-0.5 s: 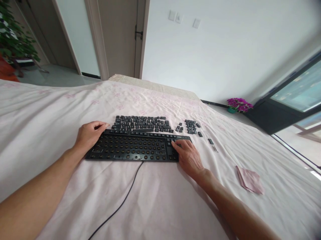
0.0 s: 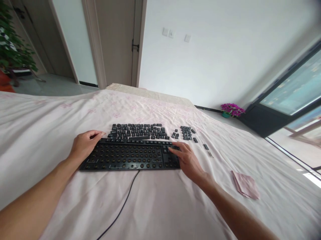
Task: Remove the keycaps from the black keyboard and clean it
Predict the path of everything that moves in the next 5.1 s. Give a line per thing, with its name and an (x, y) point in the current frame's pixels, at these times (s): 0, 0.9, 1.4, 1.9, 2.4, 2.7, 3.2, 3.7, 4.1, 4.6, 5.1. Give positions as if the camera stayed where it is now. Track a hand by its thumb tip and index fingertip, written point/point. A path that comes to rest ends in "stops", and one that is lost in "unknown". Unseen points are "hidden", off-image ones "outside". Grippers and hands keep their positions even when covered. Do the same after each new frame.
small black keycap: (176, 131) (178, 129) (172, 123) (140, 143) (137, 145) (136, 146) (137, 146) (153, 137) (157, 140) (177, 148) (172, 150)
left hand: (104, 134)/(103, 134) (104, 134)/(102, 134) (104, 131)/(103, 130) (136, 144)/(139, 144) (136, 146)/(139, 147) (137, 146)/(140, 147) (137, 146)/(140, 148) (122, 130)/(127, 135) (106, 129)/(107, 130) (104, 135)/(104, 132) (104, 135)/(103, 131)
right hand: (182, 153)/(170, 147) (177, 130)/(177, 130) (172, 125)/(171, 125) (142, 144)/(139, 141) (139, 145)/(136, 141) (141, 145)/(137, 142) (139, 146)/(136, 143) (154, 141)/(153, 141) (160, 142)/(158, 143) (178, 149)/(177, 146) (175, 152)/(173, 150)

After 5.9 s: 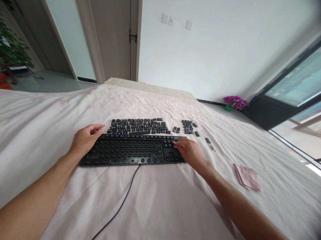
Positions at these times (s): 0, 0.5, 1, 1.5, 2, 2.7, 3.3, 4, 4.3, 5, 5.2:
left hand: (103, 131)/(102, 127) (103, 131)/(102, 127) (103, 130)/(103, 127) (103, 131)/(103, 127) (103, 131)/(103, 128) (103, 131)/(103, 128) (103, 131)/(103, 128) (100, 127)/(102, 126) (100, 128)/(100, 128) (108, 118)/(110, 118) (116, 117)/(116, 117)
right hand: (176, 144)/(172, 146) (178, 145)/(173, 145) (177, 145)/(172, 145) (182, 151)/(172, 143) (178, 148)/(172, 145) (178, 147)/(172, 146) (182, 153)/(172, 148) (190, 143)/(187, 137) (189, 145)/(188, 137) (151, 117)/(149, 118) (131, 114)/(130, 114)

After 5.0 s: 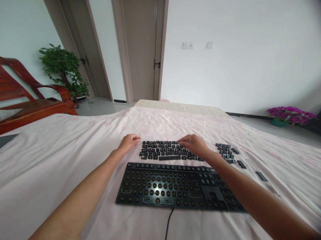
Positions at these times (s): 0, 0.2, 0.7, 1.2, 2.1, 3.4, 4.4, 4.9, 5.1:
small black keycap: hidden hidden hidden hidden hidden (164, 142) (166, 136) stops
left hand: (140, 141)/(140, 140) (146, 140)/(145, 139) (148, 142)/(148, 142) (147, 140)/(146, 141) (145, 133)/(144, 134) (139, 139)/(140, 139) stops
right hand: (181, 143)/(178, 143) (161, 138)/(159, 138) (153, 142)/(152, 140) (152, 139)/(152, 138) (159, 136)/(159, 136) (160, 136)/(160, 135) (167, 135)/(166, 135) (169, 134)/(168, 134) (172, 138)/(171, 138)

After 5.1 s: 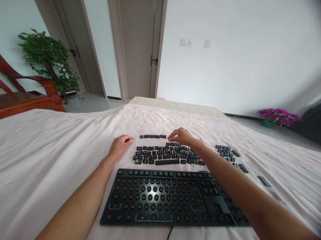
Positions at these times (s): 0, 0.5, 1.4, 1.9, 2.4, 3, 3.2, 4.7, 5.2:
small black keycap: (168, 144) (168, 144) (169, 137) (169, 137) (169, 137) (169, 137) (169, 137) hidden hidden
small black keycap: hidden hidden (175, 144) (176, 145) (174, 137) (174, 137) (174, 137) hidden hidden
black tab keycap: (139, 148) (139, 148) (139, 148) (139, 148) (139, 148) (139, 148) (139, 148) (140, 148) (140, 141)
small black keycap: hidden hidden hidden hidden hidden hidden hidden (149, 148) (149, 141)
left hand: (134, 140)/(134, 141) (134, 140)/(134, 141) (133, 141)/(134, 141) (133, 141)/(134, 141) (133, 141)/(134, 141) (133, 141)/(133, 141) (133, 141)/(133, 141) (144, 148)/(144, 145) (143, 142)/(142, 141)
right hand: (170, 140)/(169, 139) (170, 143)/(169, 142) (176, 137)/(175, 136) (177, 144)/(175, 143) (177, 136)/(175, 135) (184, 143)/(182, 142) (184, 145)/(182, 143) (150, 147)/(149, 145) (149, 140)/(149, 140)

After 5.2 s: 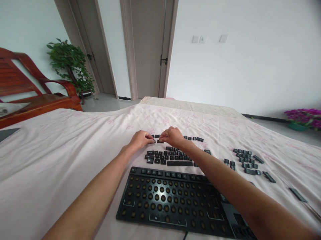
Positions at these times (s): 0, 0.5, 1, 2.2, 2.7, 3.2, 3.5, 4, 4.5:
small black keycap: hidden hidden (168, 148) (166, 141) stops
small black keycap: hidden hidden hidden (176, 149) (173, 142) stops
small black keycap: hidden hidden hidden hidden hidden (183, 150) (184, 150) (182, 143) (182, 144)
left hand: (154, 142)/(153, 141) (154, 139)/(153, 139) (142, 139)/(141, 140) (143, 140)/(141, 141) (143, 140)/(142, 141) (142, 140)/(142, 141) stops
right hand: (161, 140)/(160, 140) (164, 138)/(163, 138) (169, 148)/(168, 146) (178, 150)/(176, 148) (175, 142)/(174, 140) (186, 148)/(185, 146) (186, 150)/(184, 148) (183, 142)/(182, 141) (195, 150)/(193, 148)

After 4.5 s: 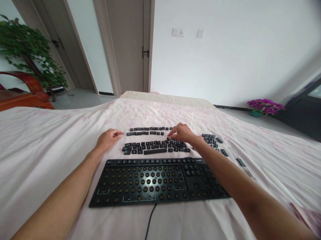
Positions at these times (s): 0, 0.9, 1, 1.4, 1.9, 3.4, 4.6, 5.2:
small black keycap: hidden (176, 139) (176, 139) (177, 138) (177, 136) (173, 133) stops
black caps lock keycap: (128, 145) (128, 145) (128, 145) (128, 145) (128, 145) (128, 144) (129, 138) (129, 138)
small black keycap: hidden hidden hidden hidden hidden (134, 144) (138, 137) (138, 137)
small black keycap: hidden hidden hidden hidden hidden hidden (143, 144) (145, 137)
left hand: (122, 136)/(122, 135) (121, 138)/(122, 135) (120, 137)/(121, 135) (120, 137)/(121, 136) (120, 137)/(121, 136) (130, 145)/(130, 144) (119, 131)/(118, 134) (120, 133)/(119, 136)
right hand: (170, 138)/(169, 136) (169, 132)/(168, 131) (172, 132)/(171, 132) (178, 139)/(176, 137) (178, 137)/(176, 135) (136, 143)/(135, 142) (144, 143)/(144, 142) (146, 136)/(145, 135)

